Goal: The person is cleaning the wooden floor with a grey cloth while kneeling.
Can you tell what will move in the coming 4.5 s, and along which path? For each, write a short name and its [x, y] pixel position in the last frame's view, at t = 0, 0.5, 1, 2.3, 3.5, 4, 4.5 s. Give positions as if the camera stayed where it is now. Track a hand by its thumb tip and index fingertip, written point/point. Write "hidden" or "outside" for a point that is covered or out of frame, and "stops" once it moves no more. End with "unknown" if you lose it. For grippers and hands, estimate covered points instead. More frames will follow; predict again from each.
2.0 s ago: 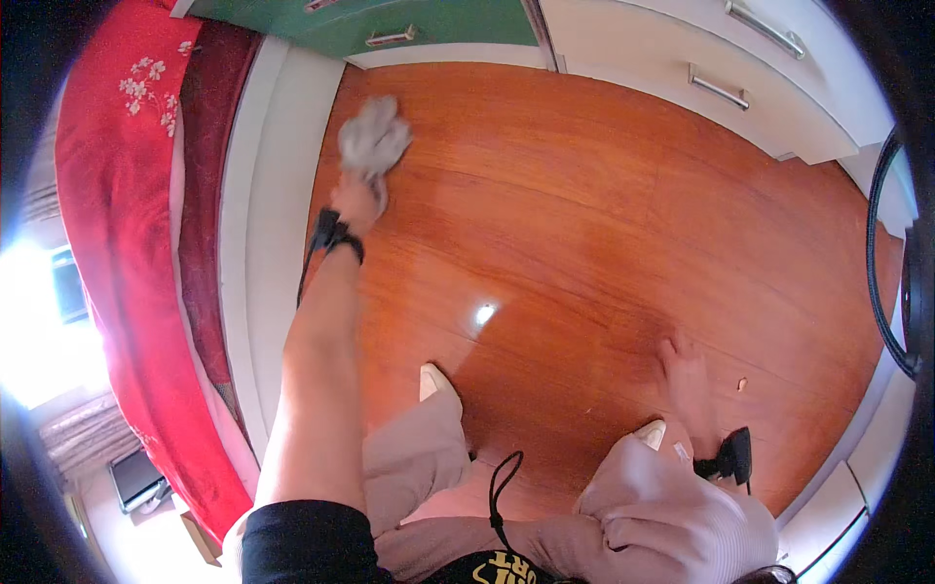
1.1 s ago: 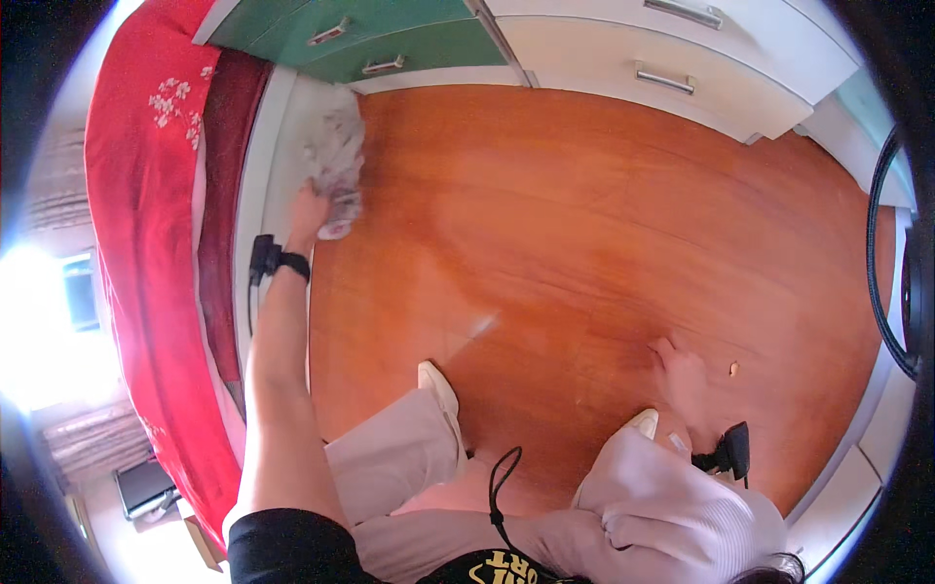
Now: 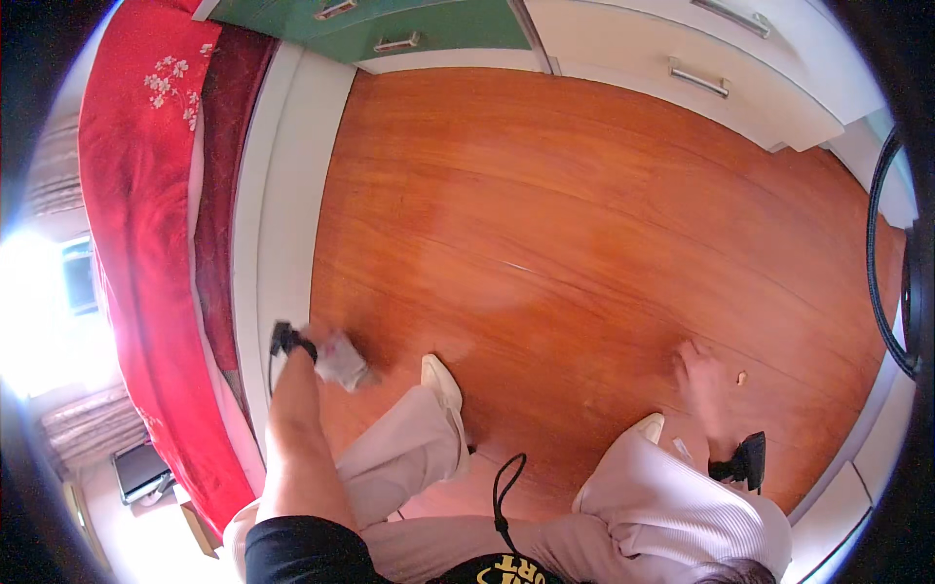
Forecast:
grey cleaning cloth: [340, 362] [358, 193] [339, 197] [447, 134] [462, 230] [521, 163] [734, 245]
left hand: [333, 340]/[330, 343] [366, 229]/[358, 212] [337, 215]/[335, 220] [460, 174]/[469, 172] [464, 271]/[457, 233] [503, 176]/[490, 141] [702, 286]/[717, 259]
right hand: [679, 369]/[681, 354] [684, 375]/[684, 364] [674, 363]/[677, 356] [674, 337]/[670, 318] [505, 228]/[496, 207] [552, 185]/[535, 163] [754, 283]/[751, 253]

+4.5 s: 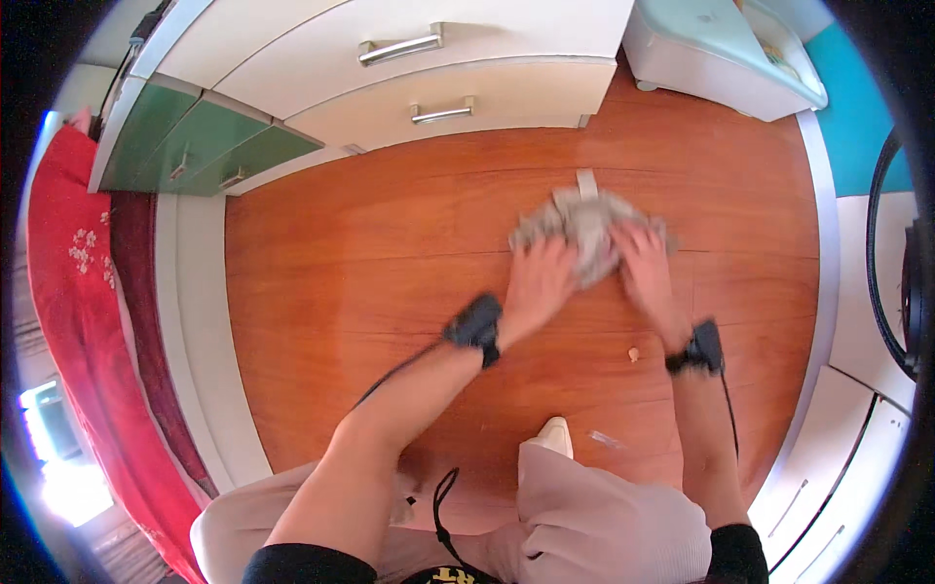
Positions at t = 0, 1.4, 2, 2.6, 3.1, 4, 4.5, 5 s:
grey cleaning cloth: [587, 231] [545, 246] [470, 239] [446, 232] [412, 324] [372, 256] [414, 292] [554, 352]
left hand: [568, 283]/[571, 253] [518, 281]/[527, 252] [443, 274]/[445, 240] [425, 252]/[430, 221] [404, 319]/[410, 300] [350, 276]/[349, 249] [387, 306]/[388, 270] [525, 386]/[542, 360]
right hand: [627, 256]/[610, 229] [570, 265]/[553, 244] [490, 252]/[476, 234] [474, 247]/[456, 226] [452, 332]/[444, 317] [389, 255]/[376, 238] [449, 301]/[428, 288] [581, 377]/[566, 355]

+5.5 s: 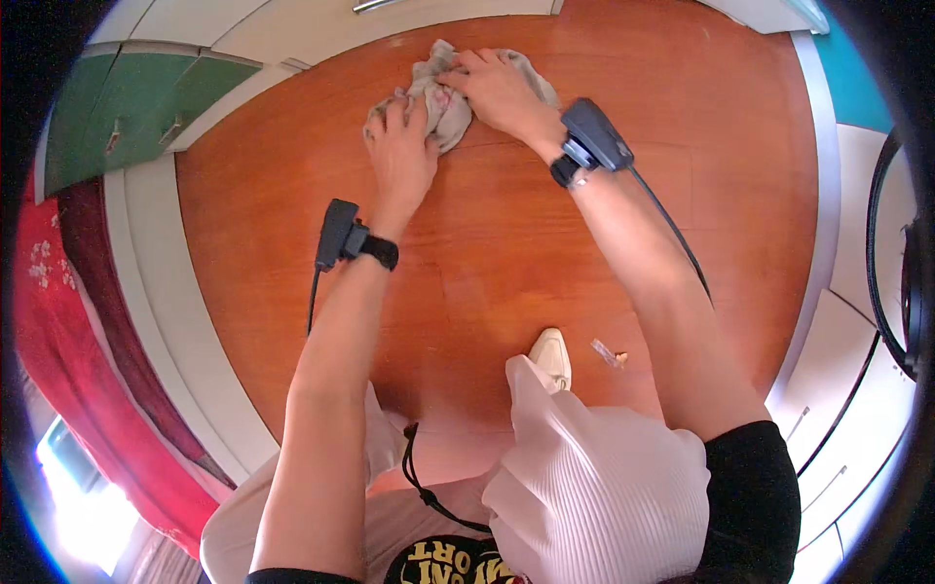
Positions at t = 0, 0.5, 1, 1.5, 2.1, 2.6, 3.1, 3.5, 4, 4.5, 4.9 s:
grey cleaning cloth: [446, 99] [560, 225] [651, 236] [669, 261] [633, 345] [534, 85] [684, 330] [663, 225] [672, 286] [557, 132] [595, 67]
left hand: [427, 136]/[421, 95] [526, 238]/[545, 210] [628, 271]/[644, 252] [650, 264]/[671, 258] [606, 356]/[624, 347] [490, 119]/[497, 76] [660, 359]/[675, 349] [636, 225]/[647, 222] [640, 320]/[655, 310] [498, 152]/[518, 129] [583, 125]/[600, 87]
right hand: [474, 97]/[446, 78] [593, 248]/[574, 224] [674, 261]/[666, 238] [692, 292]/[695, 262] [642, 370]/[643, 346] [555, 90]/[540, 73] [693, 355]/[702, 335] [685, 243]/[683, 214] [680, 317]/[687, 292] [579, 140]/[571, 117] [629, 78]/[621, 60]

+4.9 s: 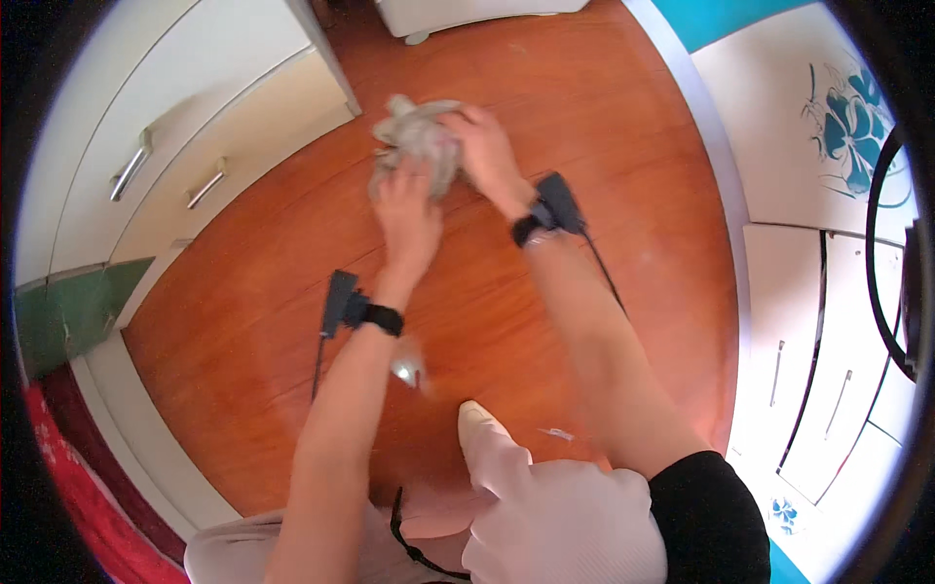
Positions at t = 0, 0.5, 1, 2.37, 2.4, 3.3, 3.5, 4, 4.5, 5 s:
grey cleaning cloth: [416, 143] [610, 378] [436, 152] [369, 386] [366, 387] [369, 409] [363, 407] [367, 408] [372, 400] [365, 371]
left hand: [428, 203]/[426, 161] [585, 408]/[600, 397] [419, 192]/[424, 164] [336, 414]/[332, 394] [339, 411]/[335, 390] [176, 493]/[167, 473] [132, 535]/[117, 512] [230, 355]/[257, 278] [375, 451]/[358, 407] [359, 405]/[354, 373]
right hand: [452, 137]/[439, 122] [622, 401]/[625, 379] [456, 132]/[439, 118] [374, 400]/[353, 389] [382, 398]/[361, 390] [393, 378]/[365, 379] [388, 372]/[359, 374] [390, 377]/[362, 378] [393, 375]/[361, 376] [389, 374]/[365, 362]

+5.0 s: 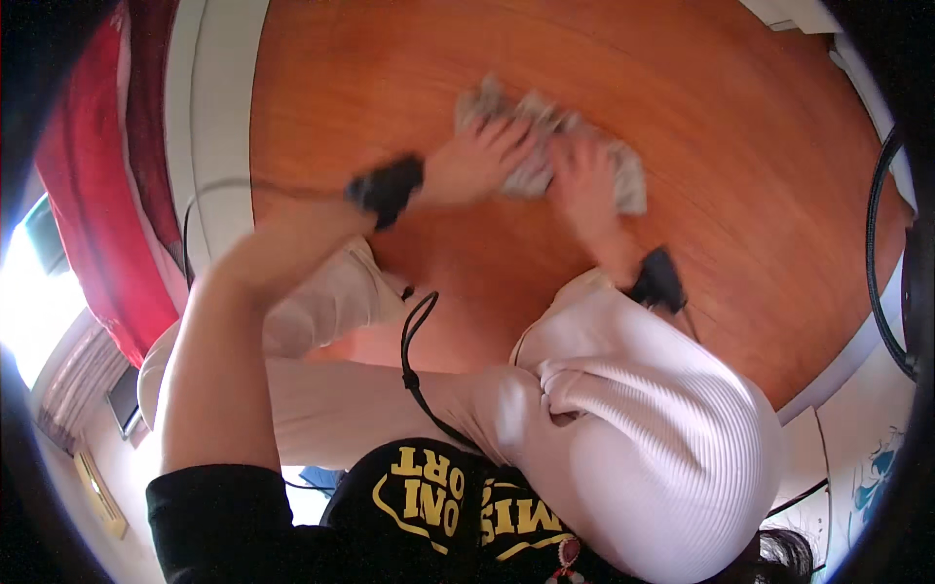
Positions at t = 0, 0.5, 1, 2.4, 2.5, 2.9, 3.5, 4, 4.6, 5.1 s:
grey cleaning cloth: [542, 146] [563, 27] [479, 257] [571, 73] [539, 153] [476, 229] [531, 160] [621, 27] [586, 35] [637, 251]
left hand: [500, 165]/[533, 137] [534, 40]/[563, 15] [453, 265]/[465, 257] [535, 83]/[556, 68] [501, 179]/[519, 162] [456, 211]/[472, 184] [499, 187]/[521, 147] [600, 44]/[610, 4] [546, 33]/[579, 11] [625, 279]/[649, 267]
right hand: [557, 170]/[550, 139] [607, 45]/[588, 16] [501, 259]/[484, 247] [601, 129]/[596, 95] [559, 209]/[557, 179] [525, 223]/[511, 200] [559, 186]/[550, 157] [661, 45]/[655, 9] [636, 55]/[625, 29] [670, 301]/[680, 272]

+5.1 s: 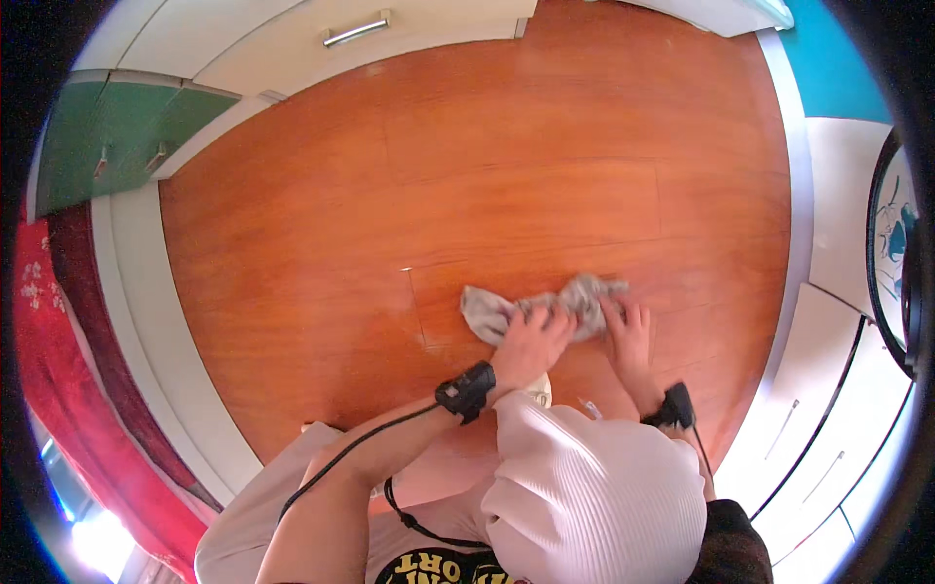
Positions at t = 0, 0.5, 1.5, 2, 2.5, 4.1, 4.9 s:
grey cleaning cloth: [552, 311] [469, 136] [548, 188] [563, 268] [518, 104] [630, 381] [718, 232]
left hand: [554, 341]/[568, 318] [441, 153]/[454, 115] [548, 219]/[559, 182] [540, 284]/[565, 265] [488, 103]/[507, 81] [441, 204]/[484, 144] [436, 204]/[471, 149]
right hand: [611, 327]/[601, 299] [496, 112]/[484, 91] [603, 184]/[590, 157] [604, 279]/[596, 254] [512, 99]/[529, 53] [628, 402]/[648, 378] [746, 264]/[755, 218]

